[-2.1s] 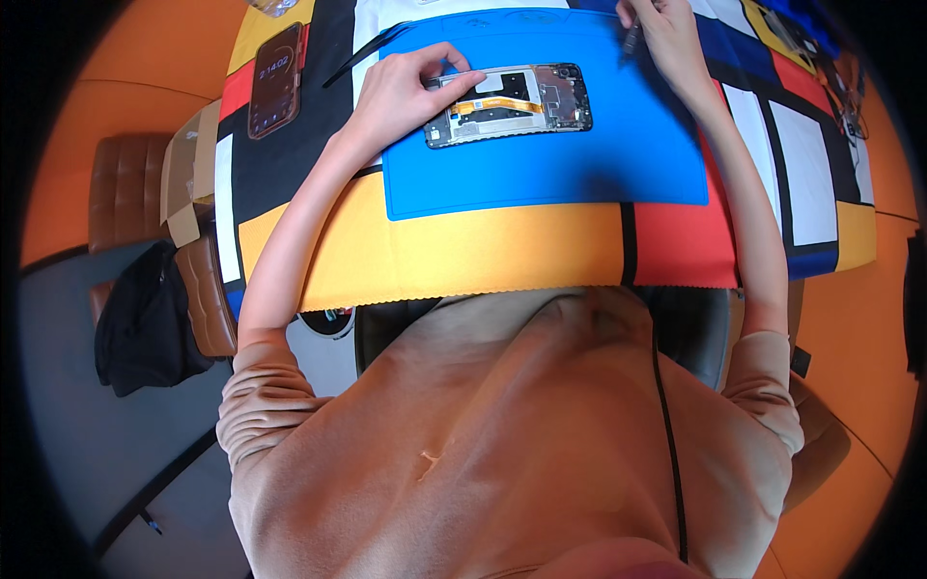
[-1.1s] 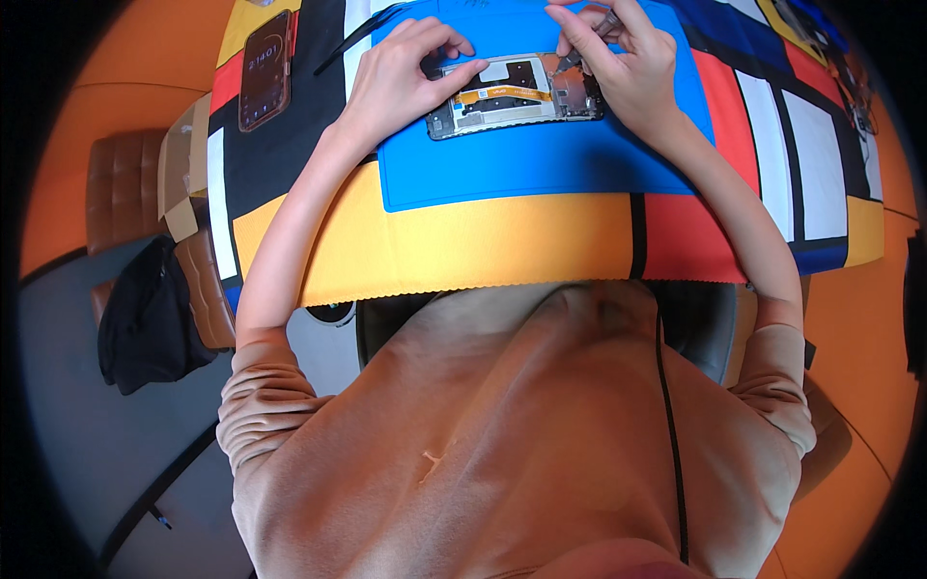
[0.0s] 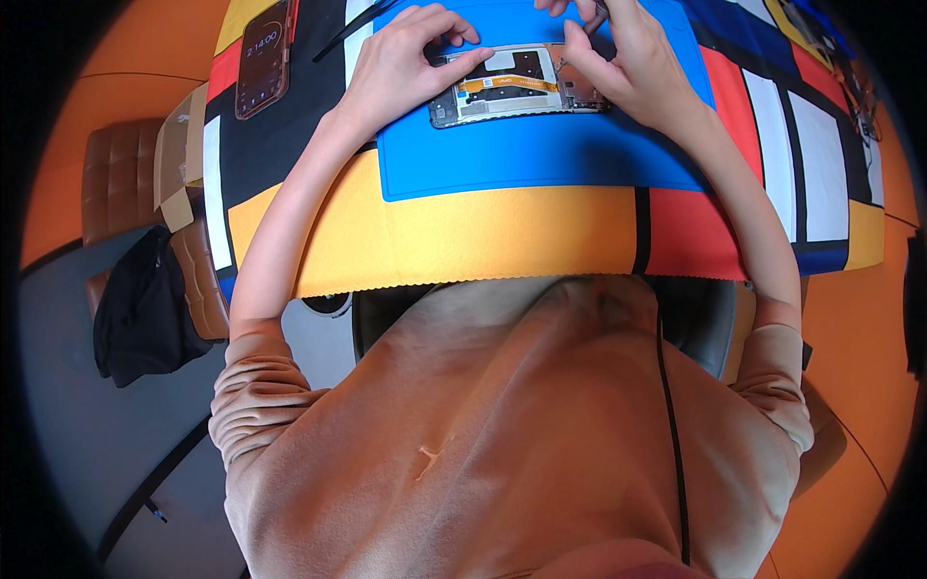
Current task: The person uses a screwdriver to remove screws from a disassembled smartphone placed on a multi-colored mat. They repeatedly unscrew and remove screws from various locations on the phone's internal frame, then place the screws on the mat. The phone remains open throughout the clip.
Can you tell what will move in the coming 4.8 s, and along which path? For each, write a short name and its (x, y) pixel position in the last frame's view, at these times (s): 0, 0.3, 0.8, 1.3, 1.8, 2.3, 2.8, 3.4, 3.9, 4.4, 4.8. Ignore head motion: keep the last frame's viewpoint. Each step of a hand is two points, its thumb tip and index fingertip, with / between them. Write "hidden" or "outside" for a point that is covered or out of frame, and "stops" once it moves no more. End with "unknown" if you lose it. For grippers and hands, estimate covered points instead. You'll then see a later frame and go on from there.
gray precision screwdriver: (592, 25) (590, 26) (590, 28) (593, 26) (589, 25) (590, 13) (589, 1) outside outside outside outside
left hand: (480, 60)/(456, 47) (479, 60)/(455, 47) (480, 61)/(458, 46) (487, 66)/(467, 46) (487, 63)/(466, 50) (476, 58)/(463, 45) (481, 55)/(465, 47) (526, 61)/(525, 53) (524, 65)/(525, 49) (528, 53)/(518, 45) (520, 57)/(509, 45)
right hand: (566, 27)/(581, 16) (564, 30)/(584, 19) (571, 29)/(584, 10) (576, 36)/(581, 8) (576, 43)/(567, 0) (576, 40)/(562, 2) outside outside outside stops

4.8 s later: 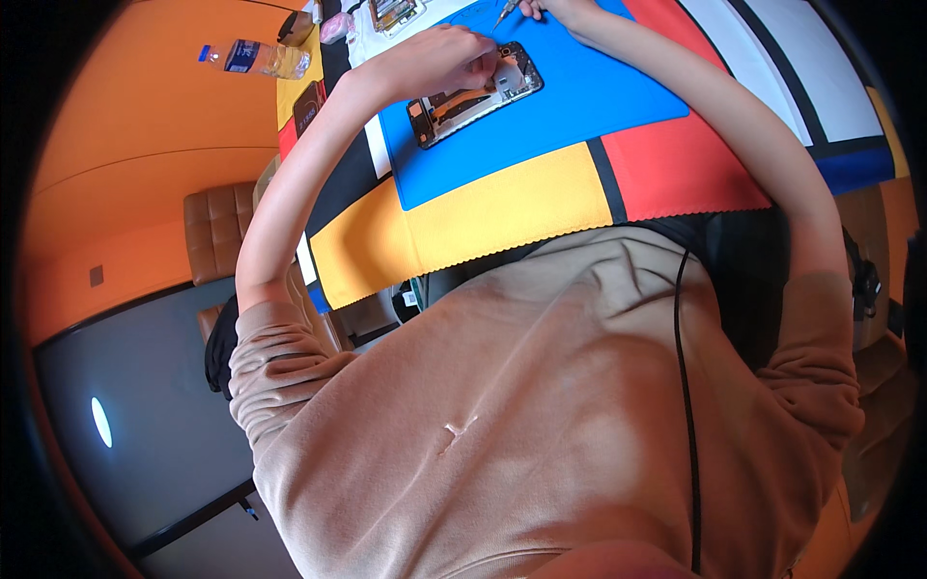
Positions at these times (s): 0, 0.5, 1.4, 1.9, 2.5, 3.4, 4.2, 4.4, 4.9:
gray precision screwdriver: (514, 4) outside outside outside (502, 20) (500, 24) (498, 25) (497, 26) (513, 4)
left hand: (486, 76)/(478, 69) (479, 9)/(473, 5) outside (461, 307)/(461, 280) (423, 311)/(425, 290) (410, 300)/(407, 283) (402, 288)/(401, 271) (397, 285)/(394, 268) (412, 45)/(406, 49)
right hand: outside outside outside outside (490, 2)/outside (493, 7)/outside (492, 6)/outside (492, 6)/outside outside

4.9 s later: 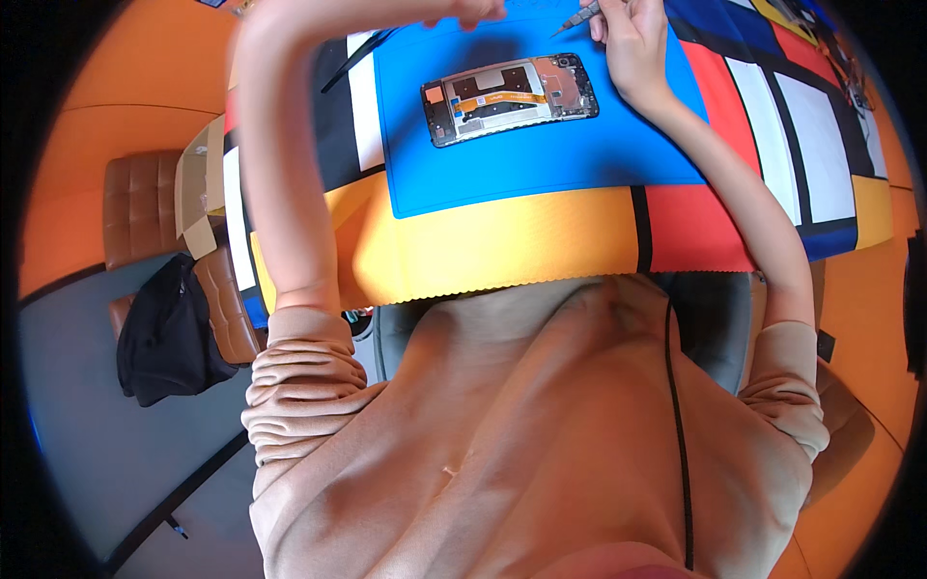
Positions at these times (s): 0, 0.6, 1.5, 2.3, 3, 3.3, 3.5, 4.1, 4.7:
gray precision screwdriver: (587, 13) (588, 17) (580, 27) (580, 28) (594, 14) (595, 11) (597, 11) (596, 12) (619, 29)
left hand: (479, 15)/(461, 17) (514, 56)/(512, 52) (520, 57)/(514, 51) (525, 60)/(508, 54) (531, 5)/(517, 4) outside (552, 2)/outside (559, 129)/(552, 51) (541, 130)/(551, 62)

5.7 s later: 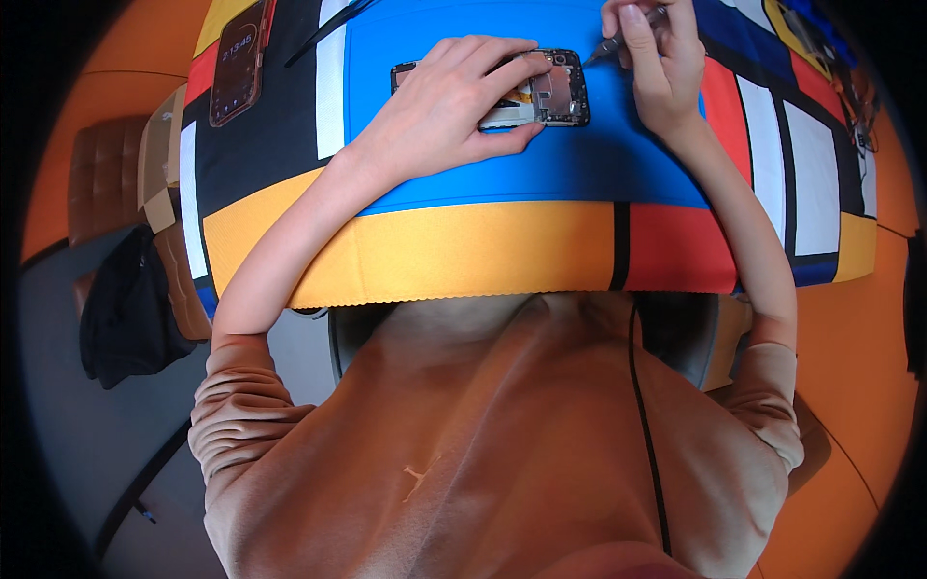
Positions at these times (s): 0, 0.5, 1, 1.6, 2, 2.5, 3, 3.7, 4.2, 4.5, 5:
gray precision screwdriver: (624, 38) (605, 28) (616, 29) (620, 27) (621, 26) (620, 25) (620, 24) (619, 28) (617, 30) (617, 33) (626, 27)
right hand: (620, 10)/(617, 3) (573, 24)/(586, 16) (595, 21)/(617, 10) (602, 20)/(625, 11) (601, 22)/(623, 8) (611, 32)/(620, 6) (611, 32)/(623, 10) (603, 28)/(624, 11) (603, 31)/(628, 12) (615, 42)/(628, 16) (623, 31)/(642, 13)

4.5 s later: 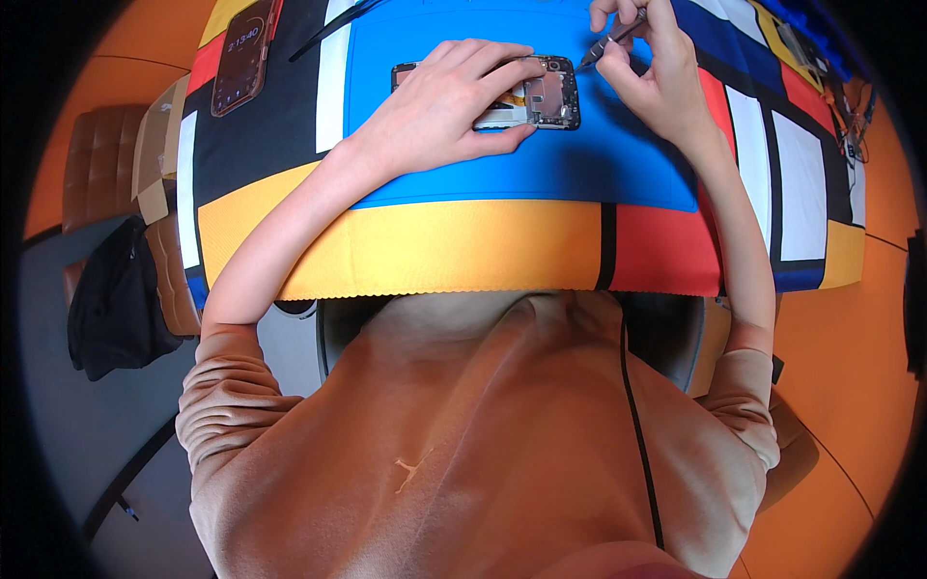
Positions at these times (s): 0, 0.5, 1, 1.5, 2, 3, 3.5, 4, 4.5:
opened smartphone with orange flex cable: (488, 94) (488, 94) (489, 93) (489, 92) (489, 90) (466, 30) (446, 45) (389, 30) (451, 80)
right hand: (609, 51)/(622, 26) (617, 40)/(636, 23) (610, 40)/(630, 19) (612, 37)/(632, 17) (633, 1)/(636, 1) outside/(626, 7) outside/(626, 7) (543, 48)/(534, 30) (568, 71)/(551, 53)

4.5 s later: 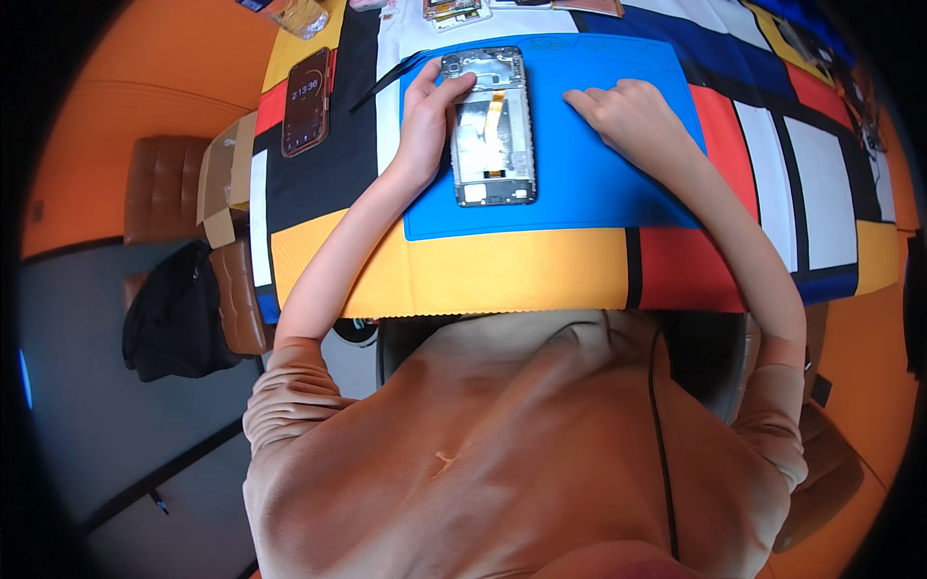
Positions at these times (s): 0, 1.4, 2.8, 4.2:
opened smartphone with orange flex cable: (490, 127) (532, 144) (560, 196) (563, 192)
gray precision screwdriver: hidden (655, 50) (602, 91) (603, 93)
left hand: (469, 75)/(468, 64) (525, 113)/(497, 69) (541, 161)/(522, 118) (550, 161)/(523, 115)
right hand: (592, 110)/(574, 95) (666, 21)/(654, 9) (587, 83)/(583, 64) (592, 90)/(610, 82)

